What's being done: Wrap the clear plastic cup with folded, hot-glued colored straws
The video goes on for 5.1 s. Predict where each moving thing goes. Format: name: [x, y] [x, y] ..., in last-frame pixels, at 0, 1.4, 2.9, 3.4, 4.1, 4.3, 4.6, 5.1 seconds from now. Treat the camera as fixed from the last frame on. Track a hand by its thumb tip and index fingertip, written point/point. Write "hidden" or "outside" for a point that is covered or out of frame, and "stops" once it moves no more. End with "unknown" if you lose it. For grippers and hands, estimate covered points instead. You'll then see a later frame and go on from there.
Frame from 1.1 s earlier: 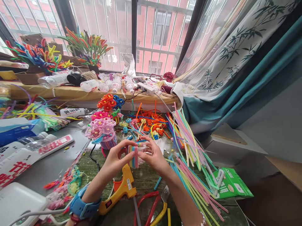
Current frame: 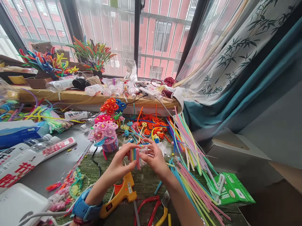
left hand: [137, 159]/[140, 150] [137, 157]/[138, 150] [137, 156]/[137, 153] [135, 157]/[137, 155] [133, 157]/[135, 157] [132, 157]/[135, 157] [132, 158]/[135, 157] [133, 151]/[133, 148]
right hand: [139, 155]/[143, 142] [138, 154]/[138, 145] [137, 154]/[139, 145] [137, 159]/[138, 144] [136, 160]/[137, 144] [137, 160]/[137, 144] [137, 161]/[136, 144] [135, 158]/[139, 142]

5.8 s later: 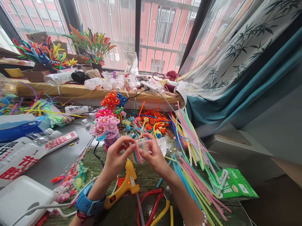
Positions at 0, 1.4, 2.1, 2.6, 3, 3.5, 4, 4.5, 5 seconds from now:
clear plastic cup with colored stripes: [140, 150] [143, 149] [136, 140] [135, 143] [133, 143] [132, 142] [131, 143] [137, 142] [136, 141]
left hand: [135, 145]/[135, 144] [139, 151]/[137, 148] [133, 146]/[135, 143] [133, 146]/[134, 145] [127, 143]/[128, 143] [124, 143]/[125, 140] [123, 143]/[124, 140] [134, 146]/[135, 137] [135, 148]/[139, 147]
right hand: [139, 151]/[143, 136] [140, 150]/[146, 136] [175, 133]/[172, 132] [181, 176]/[180, 173] [182, 172]/[182, 178] [183, 158]/[182, 159] [145, 141]/[143, 139] stops

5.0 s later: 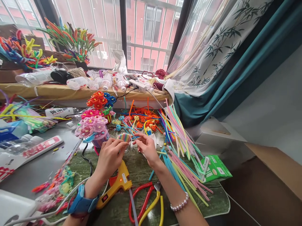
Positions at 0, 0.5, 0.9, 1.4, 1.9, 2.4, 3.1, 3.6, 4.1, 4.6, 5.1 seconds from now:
pale yellow straw: hidden hidden hidden hidden [122, 141] [120, 143] [131, 144] [133, 146] [133, 150] [133, 150] [133, 153]
left hand: [125, 147]/[129, 146] [124, 145]/[125, 143] [122, 144]/[124, 142] [126, 146]/[128, 145] [114, 141]/[114, 142] [120, 145]/[124, 145] [130, 152]/[129, 163] [132, 154]/[128, 164] [132, 157]/[126, 168] [132, 158]/[126, 168] [134, 160]/[127, 169]
right hand: [135, 140]/[133, 136] [174, 163]/[170, 156] [182, 173]/[181, 176] [166, 160]/[166, 163] [129, 143]/[132, 142] [133, 143]/[132, 143] [133, 146]/[131, 150] [132, 146]/[135, 151] stops

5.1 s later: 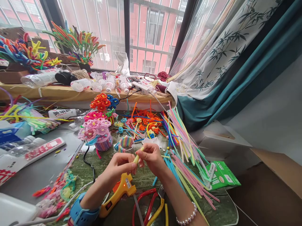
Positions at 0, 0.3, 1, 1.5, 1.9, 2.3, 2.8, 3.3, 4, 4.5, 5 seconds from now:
pale yellow straw: [137, 158] [138, 156] [137, 151] [138, 148] [139, 148] [137, 147] [133, 151] [134, 156] [133, 152] [132, 151] [130, 150]
left hand: [138, 165]/[131, 174] [139, 161]/[134, 171] [135, 157]/[138, 153] [133, 157]/[136, 152] [131, 157]/[135, 153] [131, 152]/[132, 152] [132, 154]/[132, 152] [133, 157]/[133, 157] [131, 154]/[132, 153] [131, 154]/[134, 155] [129, 156]/[133, 155]
right hand: [138, 153]/[139, 157] [139, 150]/[142, 156] [138, 144]/[139, 152] [141, 143]/[142, 150] [142, 142]/[144, 149] [142, 142]/[144, 147] [134, 152]/[134, 156] [135, 157]/[136, 160] [134, 153]/[135, 157] [133, 154]/[131, 158] [130, 154]/[127, 157]

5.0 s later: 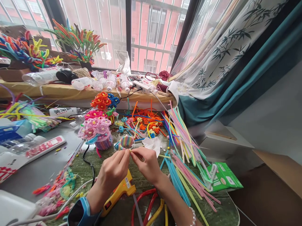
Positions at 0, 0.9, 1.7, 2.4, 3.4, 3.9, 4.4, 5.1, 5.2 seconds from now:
pale yellow straw: [130, 150] [132, 151] [132, 149] [130, 148] [133, 144] [129, 148] stops
yellow hot glue gun: [124, 185] [124, 185] [124, 185] [124, 185] [107, 179] [114, 177] [113, 176] [104, 175] [103, 175]
left hand: [129, 156]/[133, 155] [133, 156]/[132, 155] [131, 150]/[131, 151] [129, 147]/[129, 147] [114, 190]/[109, 198] [119, 184]/[119, 188] [116, 186]/[116, 189] [111, 184]/[106, 200] [111, 183]/[104, 202]
right hand: [130, 154]/[127, 156] [132, 155]/[129, 157] [130, 154]/[133, 155] [138, 150]/[138, 150] [141, 147]/[140, 147] [137, 150]/[137, 151] stops

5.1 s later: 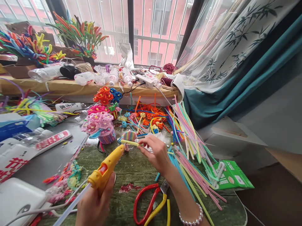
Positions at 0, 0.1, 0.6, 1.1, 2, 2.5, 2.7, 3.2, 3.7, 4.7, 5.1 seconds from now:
clear plastic cup with colored stripes: [129, 139] [129, 139] [129, 139] [129, 139] [126, 132] [124, 131] [125, 132] [129, 134] [128, 135] [131, 146] [131, 159]
pale yellow straw: [131, 143] [131, 143] [132, 142] [137, 136] [142, 133] [139, 138] [139, 139] [135, 140] [135, 141] [139, 150] [140, 162]
yellow hot glue gun: [105, 169] [104, 169] [100, 169] [126, 180] stops
left hand: [113, 177]/[109, 192] [112, 177]/[107, 194] [107, 176]/[105, 184] [119, 189]/[120, 176] [127, 140]/[127, 141] [128, 140]/[128, 140] [129, 141]/[129, 141] [132, 144]/[135, 143] [132, 145]/[135, 144] [132, 145]/[134, 147] [133, 147]/[135, 154]
right hand: [139, 146]/[138, 147] [139, 146]/[138, 147] [140, 145]/[139, 145] [146, 141]/[146, 141] [149, 138]/[148, 139] [146, 142]/[145, 143] [144, 142]/[143, 143] [138, 143]/[139, 144] [136, 143]/[138, 145] [144, 137]/[145, 136] [134, 148]/[139, 153]

